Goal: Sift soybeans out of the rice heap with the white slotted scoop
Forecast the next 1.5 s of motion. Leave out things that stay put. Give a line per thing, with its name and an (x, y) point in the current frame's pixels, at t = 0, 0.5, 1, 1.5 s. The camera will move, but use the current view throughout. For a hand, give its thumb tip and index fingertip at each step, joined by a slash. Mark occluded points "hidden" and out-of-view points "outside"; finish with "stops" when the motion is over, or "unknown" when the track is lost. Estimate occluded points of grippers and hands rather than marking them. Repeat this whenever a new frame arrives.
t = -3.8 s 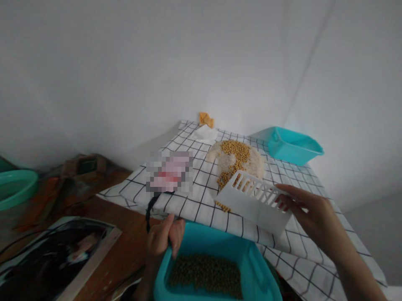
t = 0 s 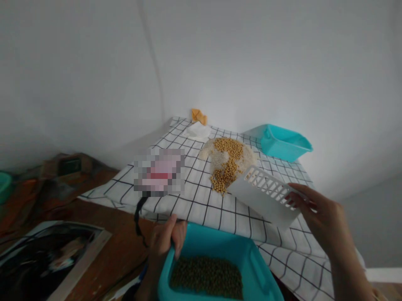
white slotted scoop: (265, 196) (246, 181) (244, 188) (245, 195)
right hand: (292, 195)/(285, 188) (272, 182)/(265, 177) (273, 188)/(264, 184) (274, 196)/(265, 190)

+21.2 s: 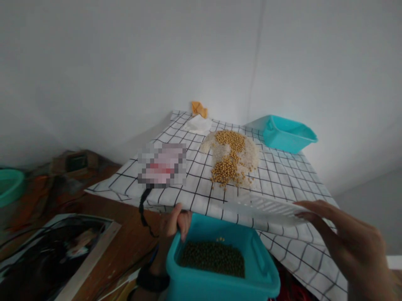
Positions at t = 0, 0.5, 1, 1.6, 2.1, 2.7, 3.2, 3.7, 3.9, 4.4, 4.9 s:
white slotted scoop: (264, 210) (254, 179) (261, 168) (265, 179) (254, 186) (263, 190) (257, 202) (261, 228) (248, 202) (237, 194) (267, 206)
right hand: (305, 213)/(294, 209) (281, 180)/(273, 176) (289, 172)/(282, 167) (294, 185)/(289, 180) (285, 194)/(279, 190) (295, 198)/(291, 193) (292, 220)/(283, 215) (305, 237)/(285, 230) (291, 217)/(279, 213) (273, 211)/(260, 206) (305, 220)/(296, 214)

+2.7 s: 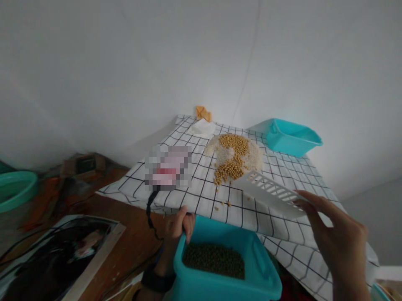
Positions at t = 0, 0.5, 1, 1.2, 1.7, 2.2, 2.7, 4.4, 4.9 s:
white slotted scoop: (268, 193) (262, 206) (267, 232) (253, 205) (242, 198) (272, 210) (255, 189) (260, 211) (232, 215)
right hand: (300, 202)/(296, 197) (298, 224)/(288, 219) (311, 242)/(290, 234) (297, 222)/(285, 217) (278, 215)/(265, 210) (311, 225)/(302, 219) (280, 197)/(274, 191) (298, 224)/(285, 222) (275, 232)/(257, 226)

